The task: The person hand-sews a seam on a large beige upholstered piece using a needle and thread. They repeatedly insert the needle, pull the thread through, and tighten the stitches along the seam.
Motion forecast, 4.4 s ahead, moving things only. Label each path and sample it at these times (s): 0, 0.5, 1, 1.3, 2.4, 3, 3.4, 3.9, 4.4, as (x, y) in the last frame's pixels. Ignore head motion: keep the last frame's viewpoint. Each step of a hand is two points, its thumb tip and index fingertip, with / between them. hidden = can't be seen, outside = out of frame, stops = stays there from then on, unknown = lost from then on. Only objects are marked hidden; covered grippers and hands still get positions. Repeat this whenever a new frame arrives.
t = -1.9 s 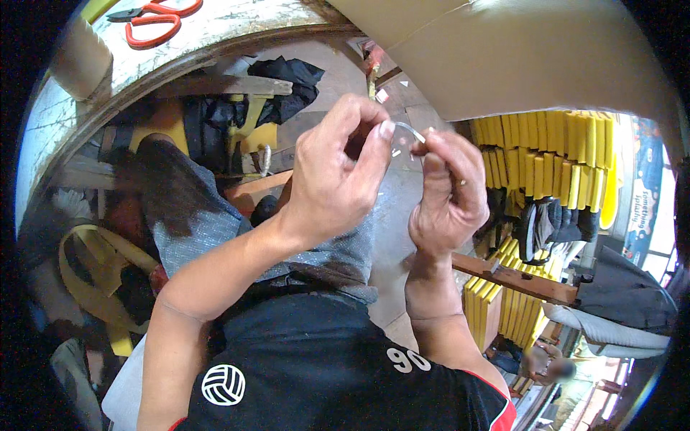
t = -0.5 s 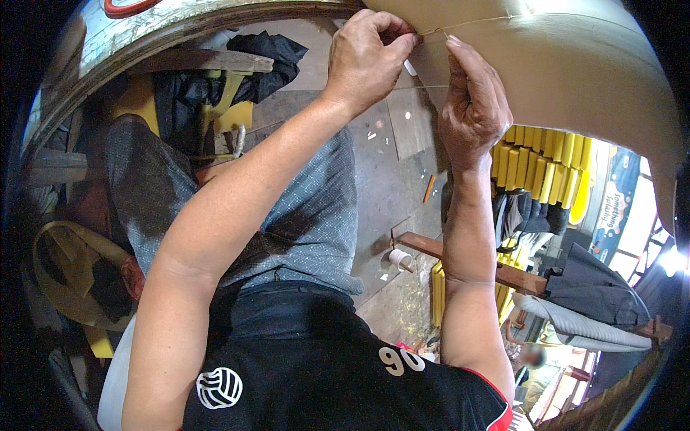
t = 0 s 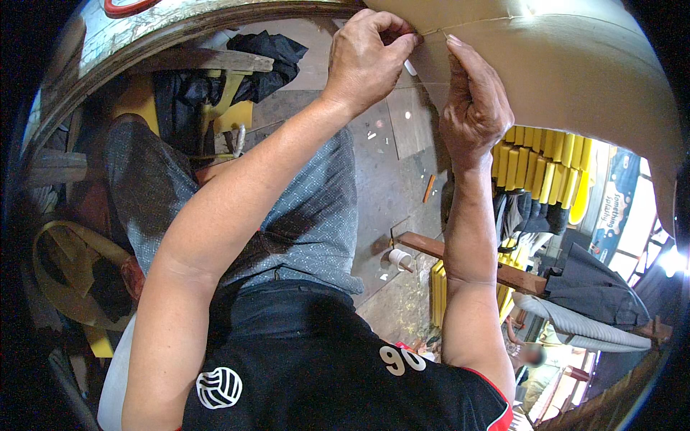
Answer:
curved sewing needle with thread: (445, 36) (443, 36) (445, 39) (446, 37) (439, 36) (439, 36) (433, 53) (428, 46) (258, 122)
left hand: (412, 38)/(404, 33) (412, 38)/(401, 31) (414, 38)/(403, 33) (413, 37)/(401, 31) (412, 35)/(402, 29) (417, 40)/(406, 36) (423, 98)/(427, 93) (411, 43)/(401, 31) (255, 136)/(247, 133)
right hand: (453, 64)/(453, 45) (451, 66)/(449, 46) (452, 64)/(451, 45) (450, 65)/(450, 45) (443, 57)/(445, 43) (453, 40)/(452, 35) (453, 37)/(445, 29) (463, 30)/(457, 24) (475, 108)/(455, 74)

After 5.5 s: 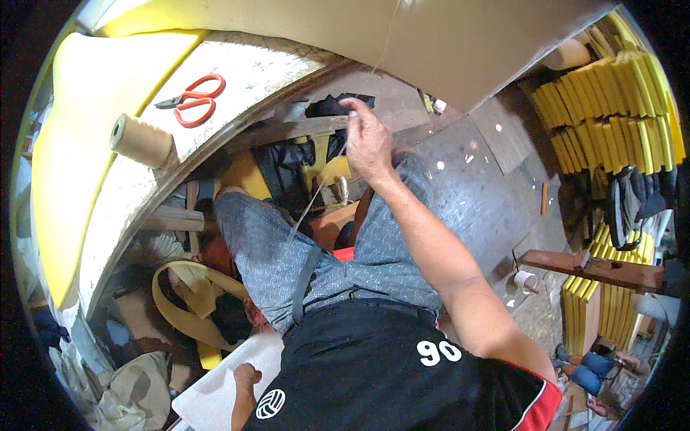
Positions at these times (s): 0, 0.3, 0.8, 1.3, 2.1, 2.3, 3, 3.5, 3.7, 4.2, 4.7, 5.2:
curved sewing needle with thread: hidden hidden (339, 293) (357, 250) (425, 92) (419, 64) (396, 48) (395, 52) (393, 53) (395, 50) stops
left hand: (256, 372)/(251, 371) (221, 312)/(218, 315) (313, 325)/(306, 322) (344, 256)/(339, 256) (404, 87)/(396, 83) (401, 62)/(387, 62) (385, 63)/(393, 68) (385, 74)/(391, 66) (391, 81)/(394, 68) (402, 88)/(398, 65) (402, 87)/(400, 65) (408, 88)/(402, 65)
right hand: (356, 110)/(348, 100) (374, 99)/(369, 84) (374, 234)/(374, 205) (383, 272)/(381, 251) (445, 107)/(437, 91) (438, 73)/(434, 58) (414, 62)/(400, 51) (415, 64)/(398, 59) (414, 65)/(397, 61) (417, 63)/(400, 53) (407, 50)/(404, 43) (402, 35)/(408, 33)

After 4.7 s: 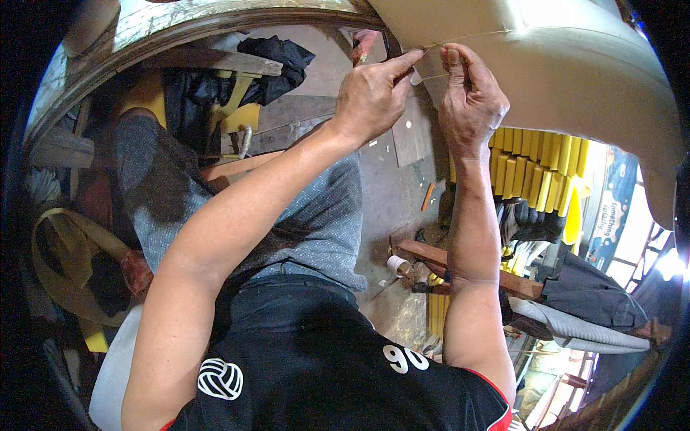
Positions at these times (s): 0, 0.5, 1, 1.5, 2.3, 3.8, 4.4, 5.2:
curved sewing needle with thread: (440, 45) (439, 44) (437, 44) (435, 45) (456, 46) hidden hidden (238, 203)
left hand: (409, 75)/(419, 55) (415, 79)/(421, 57) (418, 81)/(413, 54) (423, 85)/(421, 59) (398, 94)/(394, 82) (113, 280)/(108, 282) (144, 335)/(146, 343) (242, 271)/(239, 266)
right hand: (450, 55)/(450, 47) (458, 42)/(455, 40) (452, 47)/(451, 41) (448, 48)/(449, 43) (458, 69)/(455, 60) (435, 145)/(436, 119) (357, 68)/(355, 51) (309, 256)/(318, 197)

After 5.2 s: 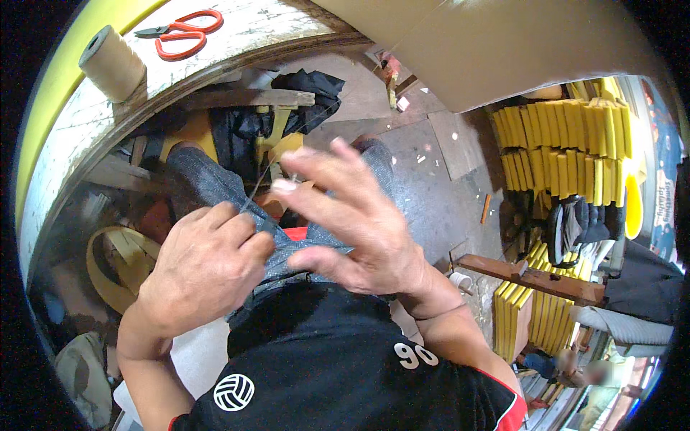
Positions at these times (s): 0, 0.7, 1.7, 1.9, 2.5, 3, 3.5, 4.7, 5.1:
curved sewing needle with thread: (250, 200) (413, 125) (418, 43) (417, 43) (415, 43) (414, 43) (416, 42) (408, 44) (410, 46)
left hand: (255, 258)/(249, 252) (380, 99)/(374, 89) (391, 56)/(397, 53) (388, 55)/(390, 59) (393, 58)/(398, 57) (397, 64)/(400, 61) (397, 65)/(401, 60) (398, 66)/(402, 62) (413, 93)/(415, 84)
right hand: (298, 238)/(287, 178) (424, 136)/(423, 125) (431, 63)/(422, 48) (431, 63)/(420, 48) (430, 60)/(421, 47) (424, 57)/(419, 47) (430, 62)/(419, 47) (415, 50)/(416, 43) (417, 42)/(421, 41)

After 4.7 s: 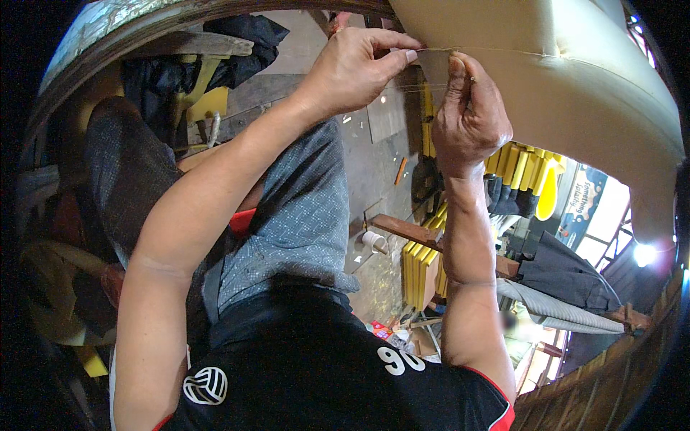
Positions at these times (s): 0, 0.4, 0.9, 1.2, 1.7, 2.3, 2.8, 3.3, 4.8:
curved sewing needle with thread: (448, 52) (440, 48) (467, 43) (439, 41) (356, 44) hidden hidden hidden (439, 95)
left hand: (408, 58)/(408, 52) (427, 105)/(429, 92) (405, 71)/(397, 57) (409, 51)/(403, 38) (355, 54)/(348, 48) (107, 241)/(105, 244) (123, 344)/(126, 349) (107, 326)/(108, 332) (422, 90)/(409, 91)
right hand: (453, 62)/(459, 56) (455, 52)/(453, 47) (480, 54)/(478, 46) (470, 46)/(478, 34) (464, 147)/(447, 104) (458, 246)/(451, 206) (392, 83)/(386, 61) (346, 61)/(355, 43) (455, 120)/(456, 107)

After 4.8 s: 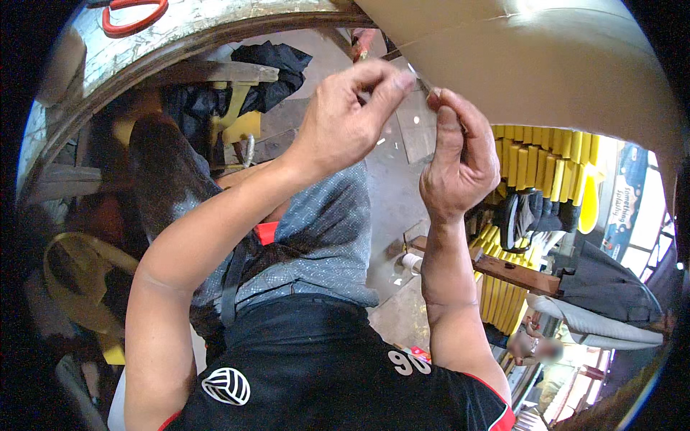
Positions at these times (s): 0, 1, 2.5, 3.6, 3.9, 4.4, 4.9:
curved sewing needle with thread: (425, 86) (428, 48) (418, 49) (430, 42) (419, 41) (397, 39) hidden
left hand: (406, 84)/(399, 90) (387, 73)/(396, 53) (385, 78)/(395, 54) (334, 40)/(342, 30) (377, 43)/(377, 37) (374, 51)/(369, 46) (175, 170)/(169, 166)
right hand: (445, 109)/(444, 95) (442, 74)/(434, 60) (424, 65)/(425, 55) (445, 74)/(443, 59) (428, 71)/(430, 53) (417, 66)/(426, 43) (446, 184)/(437, 147)

